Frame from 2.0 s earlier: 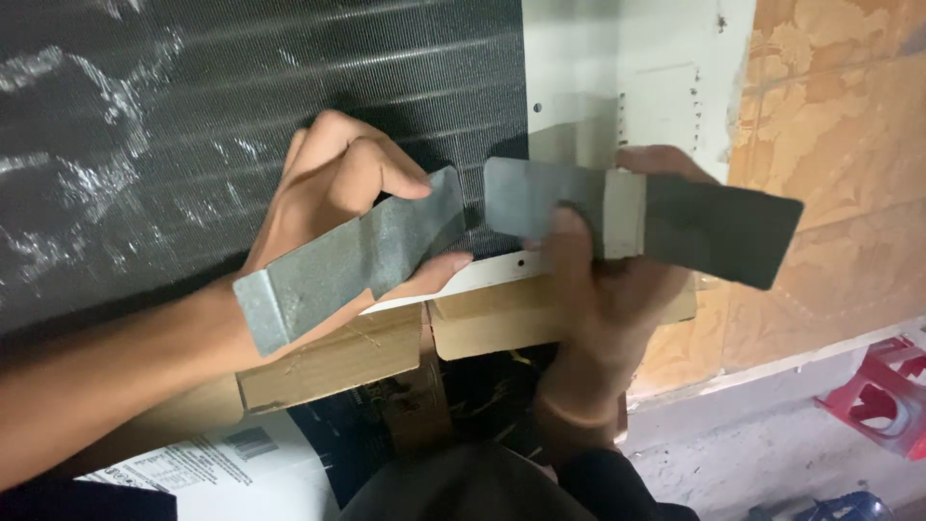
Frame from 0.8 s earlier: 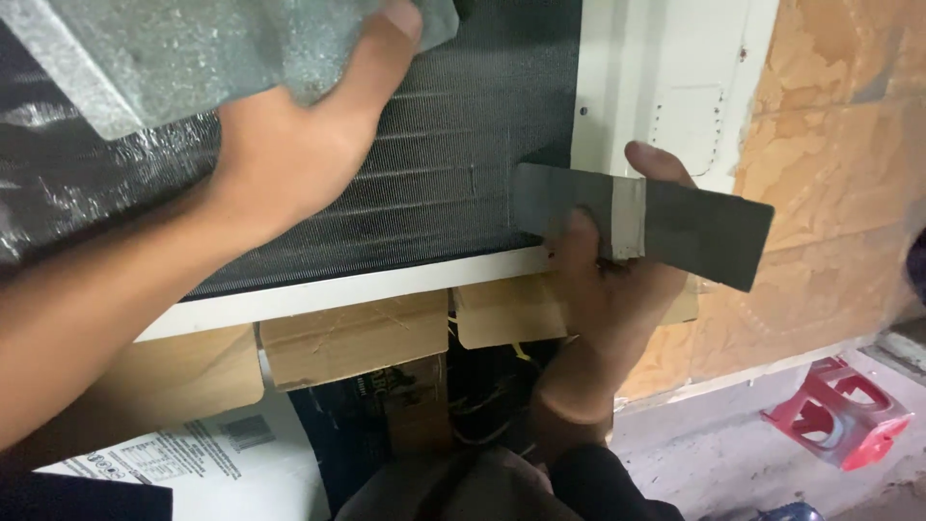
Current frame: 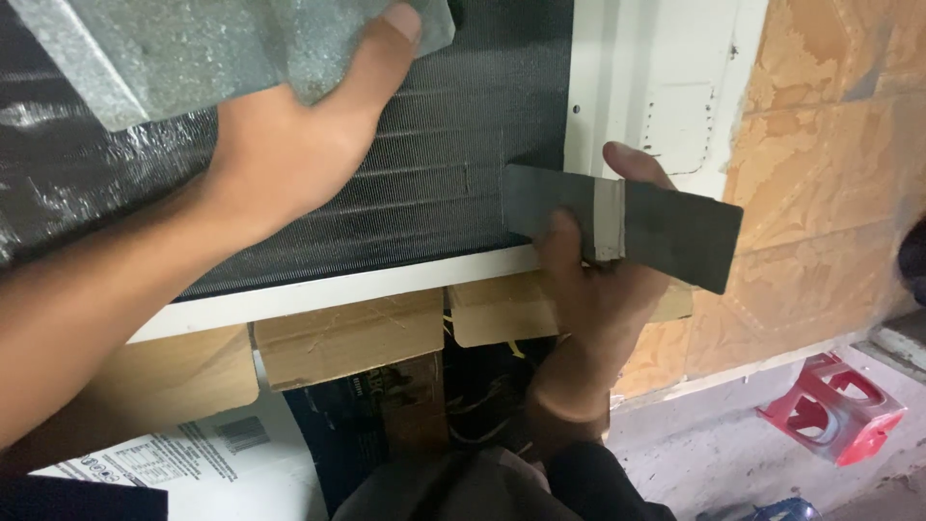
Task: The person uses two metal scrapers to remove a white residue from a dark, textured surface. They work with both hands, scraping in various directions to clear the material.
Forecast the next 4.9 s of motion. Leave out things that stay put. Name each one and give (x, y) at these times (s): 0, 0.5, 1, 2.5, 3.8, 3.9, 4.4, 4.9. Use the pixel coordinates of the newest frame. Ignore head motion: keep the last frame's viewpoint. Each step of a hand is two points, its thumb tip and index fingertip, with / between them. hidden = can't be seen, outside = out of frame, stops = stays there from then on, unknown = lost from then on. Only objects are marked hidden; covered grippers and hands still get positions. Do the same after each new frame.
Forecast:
notched metal scraper: (239, 41) (240, 44) (246, 43) (254, 46) (251, 51) (259, 55) (325, 185) (326, 214)
metal scraper with tape band: (619, 221) (607, 224) (591, 236) (614, 226) (674, 250) (663, 237) (642, 196) (635, 194)
left hand: (397, 19)/(400, 31) (403, 19)/(396, 22) (403, 21)/(401, 19) (406, 26)/(399, 21) (397, 21)/(407, 33) (403, 26)/(406, 37) (427, 169)/(407, 133) (424, 185)/(408, 142)
right hand: (562, 222)/(615, 161) (555, 225)/(606, 159) (549, 227)/(588, 177) (564, 230)/(631, 154) (616, 233)/(693, 204) (624, 216)/(686, 211) (597, 190)/(655, 162) (577, 184)/(643, 156)

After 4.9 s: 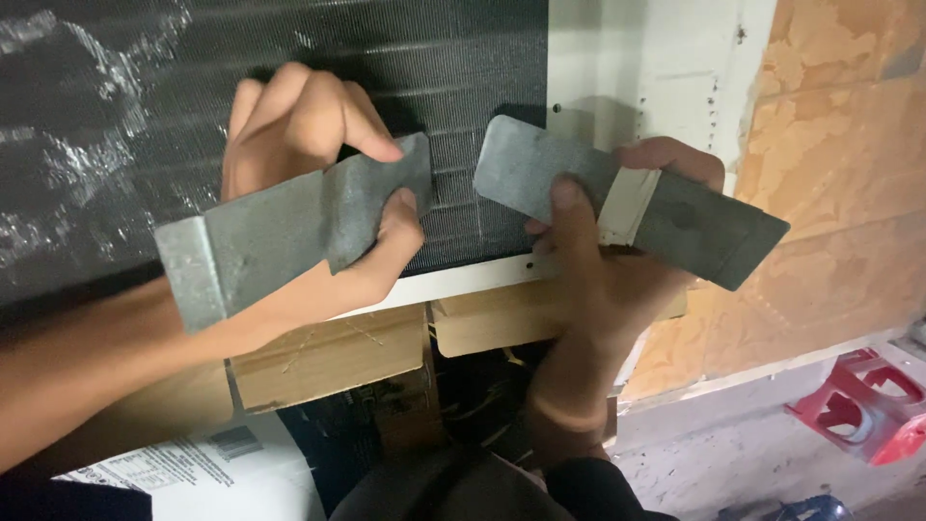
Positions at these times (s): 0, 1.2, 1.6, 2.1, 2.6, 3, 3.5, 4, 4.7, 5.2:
notched metal scraper: (297, 226) (329, 220) (359, 217) (292, 115) (328, 223) (319, 216) (321, 209) (316, 207) (323, 204) (328, 199)
metal scraper with tape band: (629, 201) (625, 201) (617, 205) (621, 216) (610, 164) (589, 168) (586, 161) (577, 152) (577, 147) (581, 157)
left hand: (402, 192)/(381, 148) (447, 193)/(399, 157) (486, 253)/(402, 163) (440, 159)/(401, 113) (451, 302)/(380, 175) (446, 286)/(374, 175) (448, 290)/(382, 164) (445, 287)/(379, 160) (448, 274)/(380, 163) (444, 284)/(385, 165)
right hand: (568, 189)/(638, 160) (563, 188)/(629, 158) (556, 188)/(619, 161) (568, 209)/(617, 178) (553, 165)/(626, 116) (531, 169)/(609, 128) (531, 161)/(601, 118) (528, 160)/(570, 133) (520, 148)/(567, 120) (527, 157)/(553, 109)

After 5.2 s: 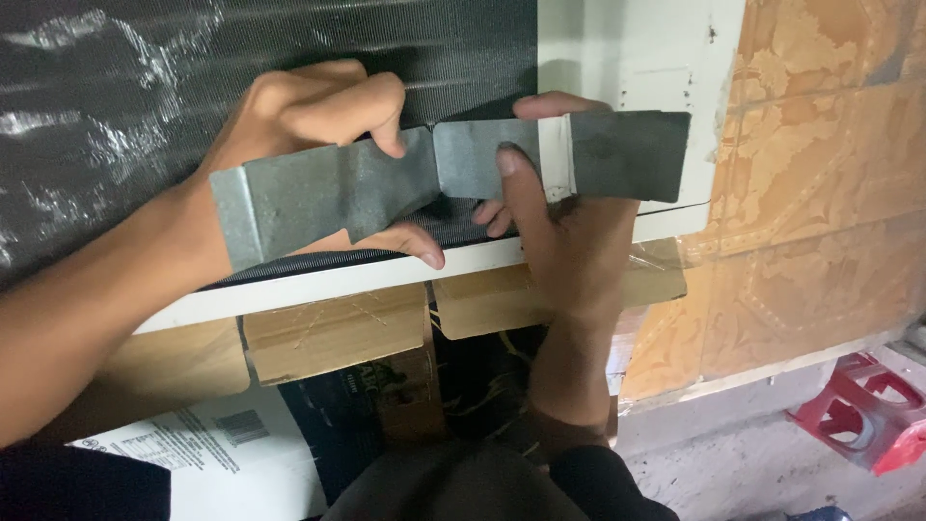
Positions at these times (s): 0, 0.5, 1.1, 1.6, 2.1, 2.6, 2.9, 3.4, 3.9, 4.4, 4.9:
notched metal scraper: (324, 195) (326, 194) (330, 191) (335, 202) (342, 225) (343, 225) (350, 235) (356, 247) (331, 233) (329, 200) (324, 192)
metal scraper with tape band: (558, 156) (559, 158) (560, 155) (560, 163) (555, 176) (554, 189) (553, 194) (554, 198) (626, 175) (651, 161) (646, 166)
left hand: (433, 277)/(376, 164) (435, 276)/(374, 162) (437, 278)/(377, 161) (443, 286)/(383, 168) (436, 297)/(393, 190) (430, 290)/(390, 189) (434, 316)/(395, 201) (432, 326)/(402, 212) (434, 308)/(395, 197) (438, 277)/(384, 168) (437, 281)/(380, 155)
right hand: (509, 157)/(531, 112) (511, 159)/(526, 117) (512, 160)/(518, 119) (515, 168)/(521, 128) (513, 182)/(514, 139) (510, 200)/(513, 157) (510, 203)/(513, 161) (510, 211)/(513, 169) (575, 180)/(601, 135) (602, 150)/(628, 117) (600, 153)/(626, 119)

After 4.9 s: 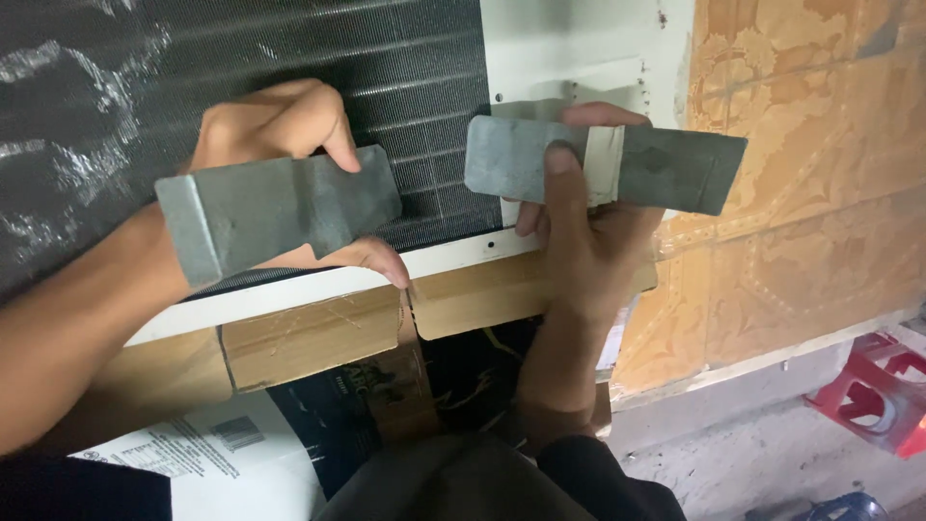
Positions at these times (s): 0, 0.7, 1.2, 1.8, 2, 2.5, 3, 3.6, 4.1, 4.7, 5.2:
notched metal scraper: (279, 210) (285, 205) (285, 206) (320, 179) (333, 196) (304, 177) (316, 189) (310, 193) (313, 185) (316, 191) (359, 194)
metal scraper with tape band: (603, 165) (589, 168) (589, 166) (583, 166) (581, 167) (583, 168) (580, 168) (578, 168) stops
left hand: (404, 291)/(334, 170) (400, 285)/(333, 174) (399, 281)/(330, 180) (411, 265)/(340, 180) (410, 264)/(368, 167) (403, 252)/(355, 162) (403, 249)/(362, 164) (401, 247)/(358, 166) (405, 250)/(360, 167) (403, 249)/(361, 164) (425, 232)/(375, 164)
right hand: (558, 154)/(579, 118) (543, 159)/(565, 120) (544, 161)/(562, 123) (534, 161)/(555, 127) (536, 166)/(551, 128) (536, 164)/(553, 126) (534, 163)/(549, 125) (530, 161)/(545, 127) stops

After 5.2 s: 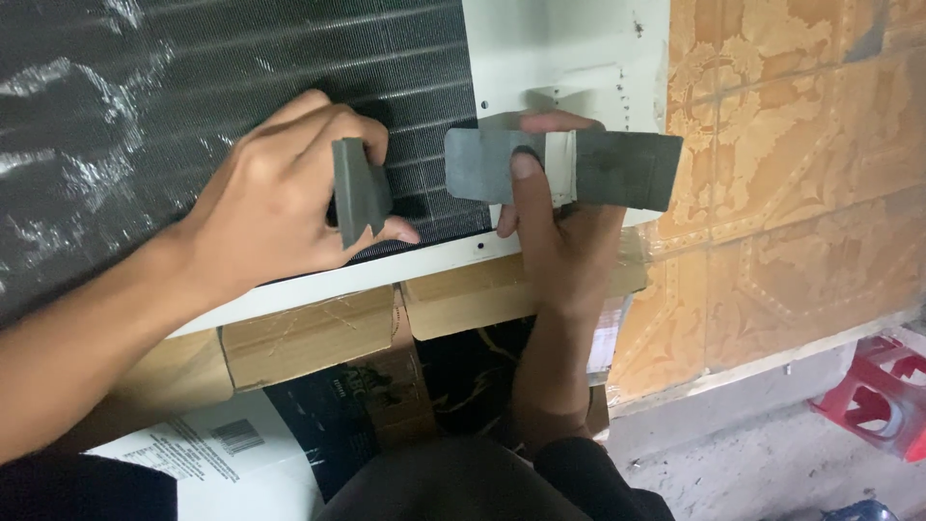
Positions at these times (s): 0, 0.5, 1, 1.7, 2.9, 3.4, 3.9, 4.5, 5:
notched metal scraper: (359, 192) (374, 203) (93, 69) (81, 8) (34, 117) (55, 107) (62, 110) (73, 108) (84, 108)
metal scraper with tape band: (561, 166) (567, 172) (573, 174) (554, 187) (303, 67) (315, 68) (296, 73) (290, 86) (294, 99)
left hand: (422, 228)/(374, 164) (413, 224)/(378, 165) (282, 91)/(262, 65) (193, 6)/(238, 45) (147, 138)/(83, 76) (185, 132)/(118, 72) (184, 132)/(139, 75) (194, 134)/(141, 71) (206, 135)/(153, 69)
right hand: (517, 162)/(531, 126) (524, 170)/(538, 133) (532, 175)/(548, 136) (506, 185)/(564, 155) (276, 56)/outside (287, 54)/(290, 22) (271, 53)/(276, 33) (281, 75)/(285, 53) (270, 85)/(289, 71)

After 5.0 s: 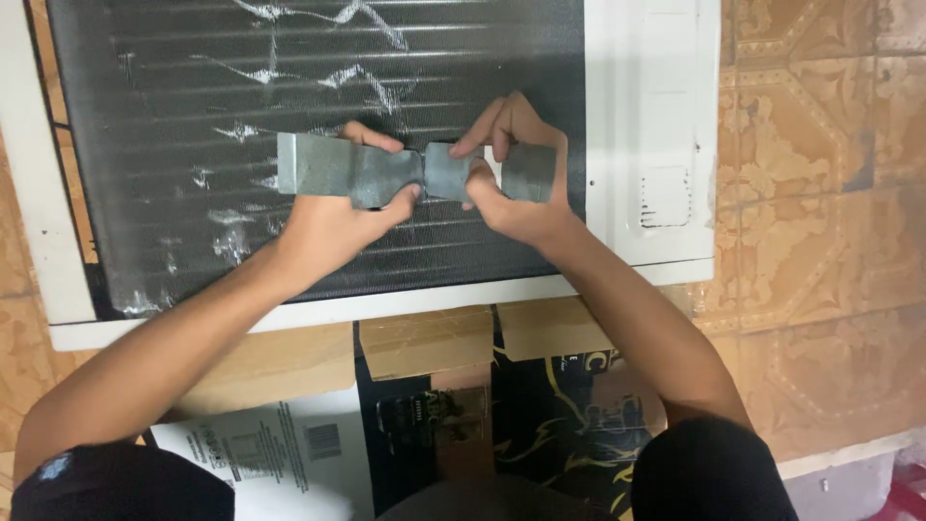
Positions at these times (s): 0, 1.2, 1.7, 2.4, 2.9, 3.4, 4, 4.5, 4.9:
metal scraper with tape band: (489, 171) (493, 163) (499, 161) (475, 191) (494, 161) (490, 167) (489, 162) (488, 164) (491, 171)
right hand: (471, 164)/(497, 155) (476, 155)/(508, 146) (481, 151)/(510, 140) (456, 176)/(478, 196) (477, 148)/(507, 142) (484, 158)/(501, 145) (461, 160)/(460, 149) (456, 162)/(460, 151) (460, 176)/(459, 164)

